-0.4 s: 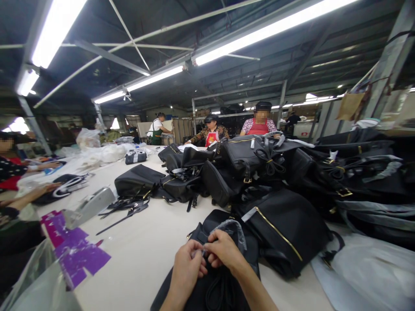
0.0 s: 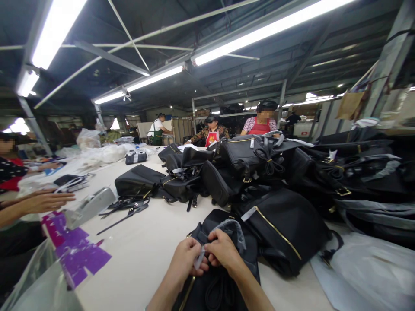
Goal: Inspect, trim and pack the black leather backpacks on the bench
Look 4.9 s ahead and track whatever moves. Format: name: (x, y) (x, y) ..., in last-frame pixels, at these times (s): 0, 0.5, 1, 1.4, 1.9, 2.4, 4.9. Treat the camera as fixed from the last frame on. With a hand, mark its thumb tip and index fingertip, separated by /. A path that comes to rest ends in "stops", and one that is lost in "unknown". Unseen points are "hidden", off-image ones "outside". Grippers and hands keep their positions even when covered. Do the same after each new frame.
black leather backpack with gold zipper: (215, 270) (213, 270) (216, 283) (212, 288) (211, 278) (212, 278) hidden
left hand: (203, 241)/(200, 248) (208, 248)/(205, 255) (210, 255)/(202, 258) (205, 253)/(200, 257) (205, 250)/(203, 257) (208, 246)/(208, 260) unknown
right hand: (207, 247)/(208, 238) (209, 245)/(208, 237) (217, 252)/(215, 245) (207, 257)/(206, 253) (204, 247)/(205, 251) (201, 247)/(203, 253) unknown

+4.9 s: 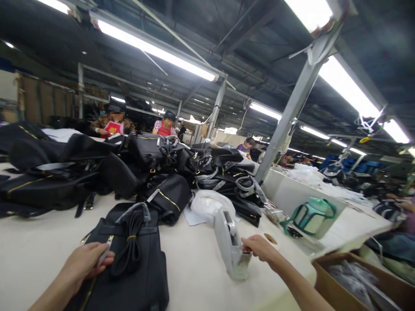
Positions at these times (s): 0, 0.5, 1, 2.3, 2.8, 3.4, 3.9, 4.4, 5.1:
black leather backpack with gold zipper: hidden hidden (120, 272) (117, 261) (120, 261) (116, 266) (118, 267) (120, 268) (115, 271)
small white zipper-pull wrapper: hidden hidden (102, 261) (106, 253) (106, 255) (110, 249) (113, 255) (125, 248) (115, 260)
right hand: (238, 238)/(245, 250) (251, 250)/(253, 258) unknown

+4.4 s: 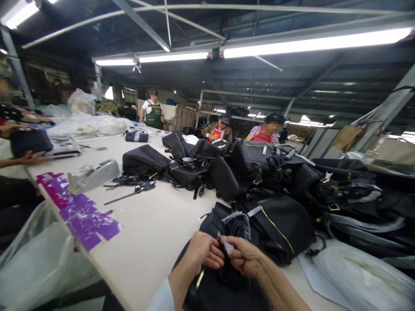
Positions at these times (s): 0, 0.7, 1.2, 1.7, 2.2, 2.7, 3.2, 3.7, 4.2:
small white zipper-pull wrapper: (227, 246) (221, 253) (220, 244) (220, 250) (215, 246) (215, 246) (214, 244) (215, 242) (216, 246)
left hand: (217, 238)/(223, 248) (215, 238)/(218, 245) (218, 254)/(222, 243) (218, 242)/(222, 243) (221, 251)/(219, 256) (217, 254)/(220, 257) (213, 250)/(220, 263) (212, 244)/(217, 259) (215, 252)/(215, 251)
right hand: (221, 236)/(227, 244) (216, 241)/(224, 248) (216, 237)/(224, 247) (216, 234)/(218, 245) (217, 234)/(219, 246) (217, 251)/(220, 255) (212, 243)/(221, 254) (213, 238)/(214, 247) (214, 242)/(219, 252)

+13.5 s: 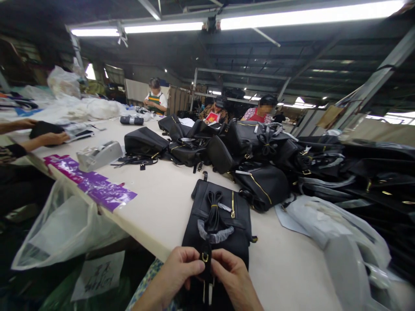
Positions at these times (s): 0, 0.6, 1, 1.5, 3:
right hand: (204, 259)/(203, 264) (211, 251)/(211, 257) (210, 254)/(211, 260) (204, 263)/(210, 260) (209, 257)/(218, 265)

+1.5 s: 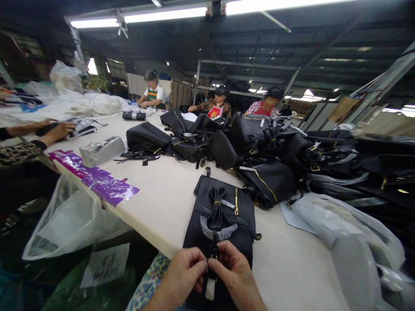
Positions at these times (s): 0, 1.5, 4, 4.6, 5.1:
black leather backpack with gold zipper: (219, 235) (219, 234) (218, 231) (216, 230) (215, 224)
right hand: (206, 260)/(213, 257) (212, 253)/(220, 261) (226, 252)/(222, 259) (217, 237)/(215, 244) (219, 212)/(218, 222)

